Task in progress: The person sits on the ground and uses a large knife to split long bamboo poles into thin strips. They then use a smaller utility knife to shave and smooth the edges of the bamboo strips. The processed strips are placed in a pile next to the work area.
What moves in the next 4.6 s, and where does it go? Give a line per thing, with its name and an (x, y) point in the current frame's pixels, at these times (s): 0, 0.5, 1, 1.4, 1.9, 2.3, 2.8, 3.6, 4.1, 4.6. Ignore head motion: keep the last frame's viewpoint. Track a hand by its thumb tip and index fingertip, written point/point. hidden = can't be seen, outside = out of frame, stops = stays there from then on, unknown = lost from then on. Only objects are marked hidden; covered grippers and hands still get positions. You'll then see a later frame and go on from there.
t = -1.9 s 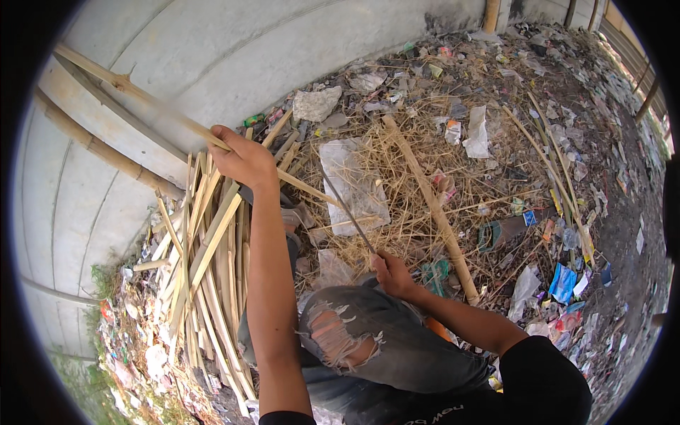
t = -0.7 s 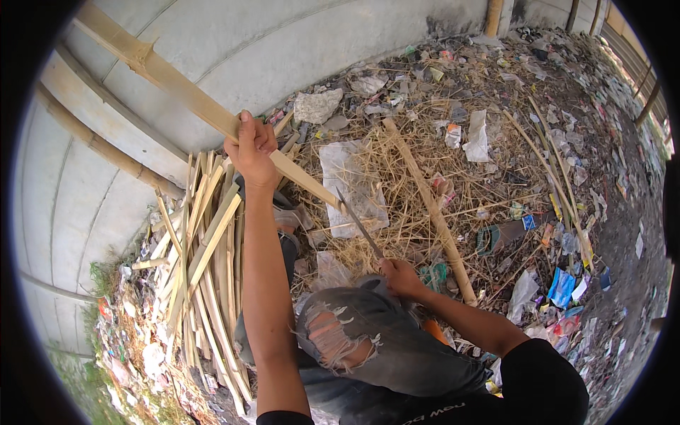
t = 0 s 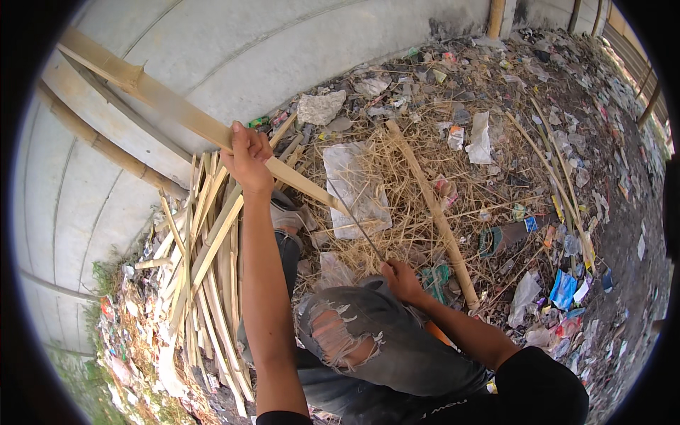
flat bamboo strip with a pointed end: (221, 136) (199, 162) (193, 235) (265, 178) (373, 126) (351, 79) (224, 129) (247, 111) (242, 85) (233, 96)
large machete knife: (361, 229) (373, 237) (389, 216) (394, 149) (411, 111) (374, 48) (389, 150) (363, 216) (419, 160) (447, 146)
left hand: (234, 121)/(246, 148) (207, 148)/(228, 166) (172, 226)/(192, 215) (229, 217)/(253, 196) (316, 187)/(351, 194) (325, 139)/(318, 117) (236, 114)/(245, 109) (238, 83)/(259, 99) (237, 70)/(261, 89) (218, 79)/(249, 97)
right hand: (385, 263)/(389, 272) (389, 260)/(392, 276) (390, 257)/(396, 259) (358, 200)/(373, 190) (357, 133)/(360, 130) (339, 91)/(342, 81) (384, 193)/(388, 193) (383, 258)/(389, 256) (389, 242)/(387, 244) (389, 233)/(382, 229)

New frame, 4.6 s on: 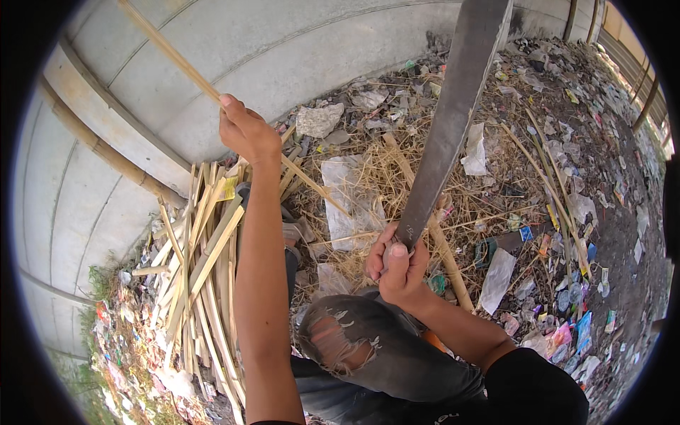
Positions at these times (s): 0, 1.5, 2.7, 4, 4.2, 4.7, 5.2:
flat bamboo strip with a pointed end: (234, 110) (225, 118) (212, 131) (226, 116) (221, 123) (218, 123) (212, 131)
large machete knife: (439, 159) (359, 203) (367, 200) (372, 184) (352, 222) (375, 241) (374, 245)
left hand: (220, 94)/(249, 112) (207, 114)/(240, 125) (194, 127)/(228, 136) (221, 100)/(244, 122) (218, 105)/(239, 125) (216, 107)/(236, 125) (214, 115)/(234, 131)
right hand: (384, 243)/(377, 241) (380, 246)/(376, 259) (384, 260)/(381, 265) (383, 249)/(377, 261) (380, 253)/(379, 270) (392, 264)/(394, 276) (391, 270)/(394, 283)

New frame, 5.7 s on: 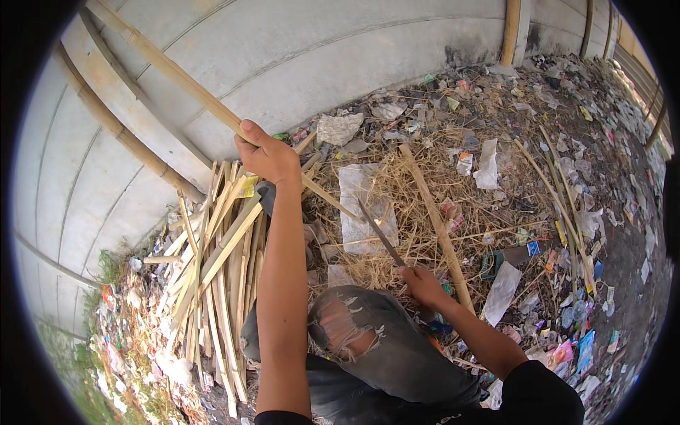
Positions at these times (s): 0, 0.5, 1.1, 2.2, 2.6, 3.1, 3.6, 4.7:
flat bamboo strip with a pointed end: (240, 127) (244, 129) (235, 132) (247, 132) (240, 142) (234, 149) (245, 134) (225, 261)
large machete knife: (388, 244) (387, 236) (370, 241) (385, 201) (378, 225) (385, 251) (385, 197) (500, 276)
left hand: (243, 120)/(261, 134) (244, 119)/(261, 134) (237, 129)/(258, 140) (242, 107)/(260, 127) (236, 117)/(254, 138) (233, 124)/(251, 148) (270, 138)/(266, 153) (171, 305)/(177, 291)
right hand: (402, 269)/(403, 282) (406, 260)/(408, 276) (387, 266)/(392, 277) (404, 255)/(394, 269) (398, 252)/(393, 269) (401, 275)/(405, 290) (406, 238)/(403, 255) (497, 298)/(508, 294)

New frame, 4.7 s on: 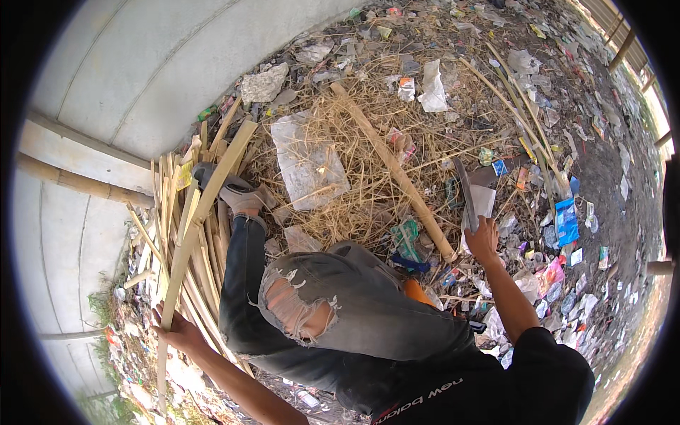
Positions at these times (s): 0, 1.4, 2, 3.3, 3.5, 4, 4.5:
flat bamboo strip with a pointed end: (183, 260) (318, 343) (347, 365) (314, 276) (304, 293) (307, 298) (318, 306)
blue utility knife: (410, 262) hidden (370, 385) (293, 227) (285, 272) (296, 301) (310, 295)
left hand: (151, 326)/(152, 308) (307, 388)/(308, 379) (334, 400)/(342, 382) (343, 343)/(330, 331) (321, 311)/(304, 296) (319, 294)/(302, 283) (323, 293)/(310, 283)
right hand: (471, 225)/(482, 219) (457, 213)/(459, 206) (352, 347)/(341, 305) (306, 224)/(312, 227) (301, 270)/(312, 272) (326, 294)/(330, 280) (327, 290)/(348, 275)

